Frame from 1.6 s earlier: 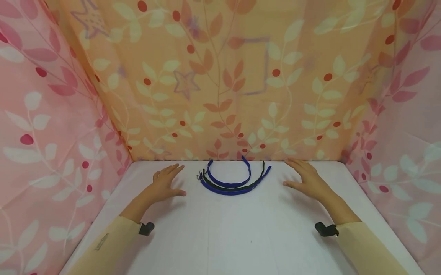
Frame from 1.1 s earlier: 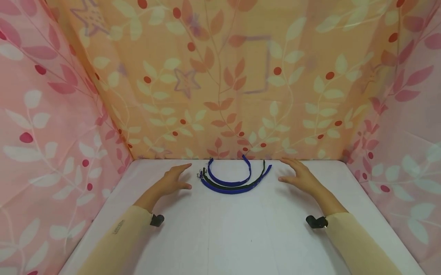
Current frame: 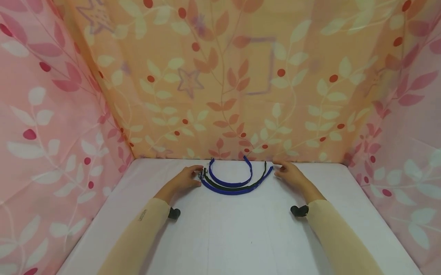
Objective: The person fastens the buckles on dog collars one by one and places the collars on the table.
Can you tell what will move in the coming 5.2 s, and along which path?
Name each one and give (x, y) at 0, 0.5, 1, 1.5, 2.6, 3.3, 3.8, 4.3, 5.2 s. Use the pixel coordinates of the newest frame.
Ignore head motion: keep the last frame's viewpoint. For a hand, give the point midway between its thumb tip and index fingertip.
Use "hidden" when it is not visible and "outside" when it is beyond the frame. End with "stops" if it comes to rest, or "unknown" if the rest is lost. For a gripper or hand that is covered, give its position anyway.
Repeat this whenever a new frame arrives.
blue dog collar with metal buckle: (234, 193) (234, 194) (234, 193) (234, 195) (235, 199) (239, 212) (245, 216) (245, 225) (245, 222)
left hand: (201, 176) (201, 178) (196, 182) (191, 187) (182, 181) (189, 187) (203, 189) (215, 195) (220, 203)
right hand: (274, 168) (271, 171) (276, 177) (281, 179) (289, 183) (291, 193) (288, 186) (272, 193) (258, 201)

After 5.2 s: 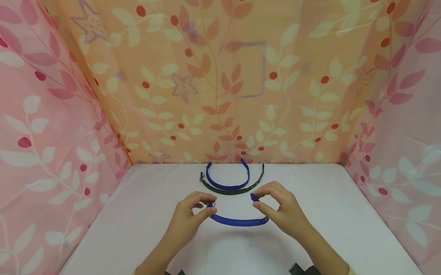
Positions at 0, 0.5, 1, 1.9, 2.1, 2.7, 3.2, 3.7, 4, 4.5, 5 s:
blue dog collar with metal buckle: (239, 223) (241, 231) (242, 237) (234, 231) (233, 228) (232, 231) (232, 230) (230, 235) (233, 234) (231, 238) (235, 241)
left hand: (216, 205) (219, 207) (229, 217) (221, 210) (220, 209) (227, 217) (223, 210) (226, 216) (223, 213) (226, 215) (232, 218)
right hand: (253, 202) (244, 210) (236, 221) (241, 220) (242, 218) (234, 221) (237, 215) (233, 221) (235, 218) (233, 223) (238, 218)

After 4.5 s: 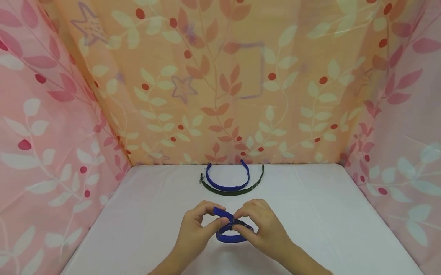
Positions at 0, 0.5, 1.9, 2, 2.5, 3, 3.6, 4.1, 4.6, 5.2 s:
blue dog collar with metal buckle: (231, 239) (235, 242) (232, 249) (230, 249) (227, 250) (226, 248) (225, 243) (229, 240) (232, 235) (233, 234)
right hand: (232, 224) (238, 218) (241, 216) (243, 216) (245, 216) (241, 217) (241, 212) (239, 215) (236, 218) (234, 221)

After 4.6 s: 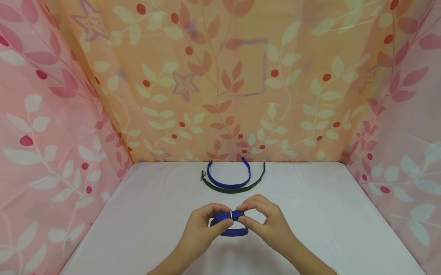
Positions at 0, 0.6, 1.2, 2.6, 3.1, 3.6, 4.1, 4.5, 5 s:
blue dog collar with metal buckle: (233, 233) (234, 232) (238, 232) (234, 238) (235, 238) (236, 236) (236, 238) (236, 241) (236, 244)
left hand: (232, 218) (231, 217) (224, 211) (232, 214) (232, 214) (234, 217) (233, 215) (230, 213) (233, 219)

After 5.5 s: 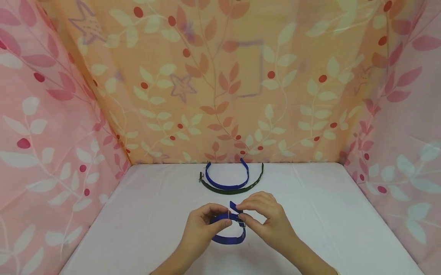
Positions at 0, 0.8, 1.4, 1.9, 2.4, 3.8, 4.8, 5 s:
blue dog collar with metal buckle: (228, 241) (223, 240) (226, 241) (229, 234) (227, 226) (231, 207) (232, 192) (233, 192)
left hand: (230, 216) (228, 216) (229, 218) (230, 221) (220, 214) (220, 211) (219, 207) (219, 206)
right hand: (238, 214) (240, 218) (237, 218) (236, 220) (237, 221) (246, 212) (247, 203) (247, 202)

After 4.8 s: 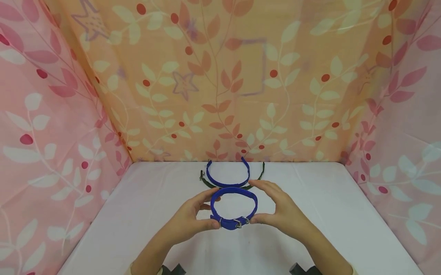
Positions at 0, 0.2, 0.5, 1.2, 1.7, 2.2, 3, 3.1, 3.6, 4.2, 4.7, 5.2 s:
blue dog collar with metal buckle: (234, 191) (234, 190) (231, 186) (222, 179) (196, 189) (184, 186) (182, 188) stops
left hand: (221, 205) (221, 205) (219, 202) (209, 197) (183, 208) (171, 203) (170, 202) (170, 203) (170, 205) (170, 206) (169, 202) (179, 193)
right hand: (248, 202) (248, 201) (246, 202) (237, 198) (210, 204) (197, 200) (192, 201) (192, 202) (192, 204) (193, 204) (200, 208) (217, 203)

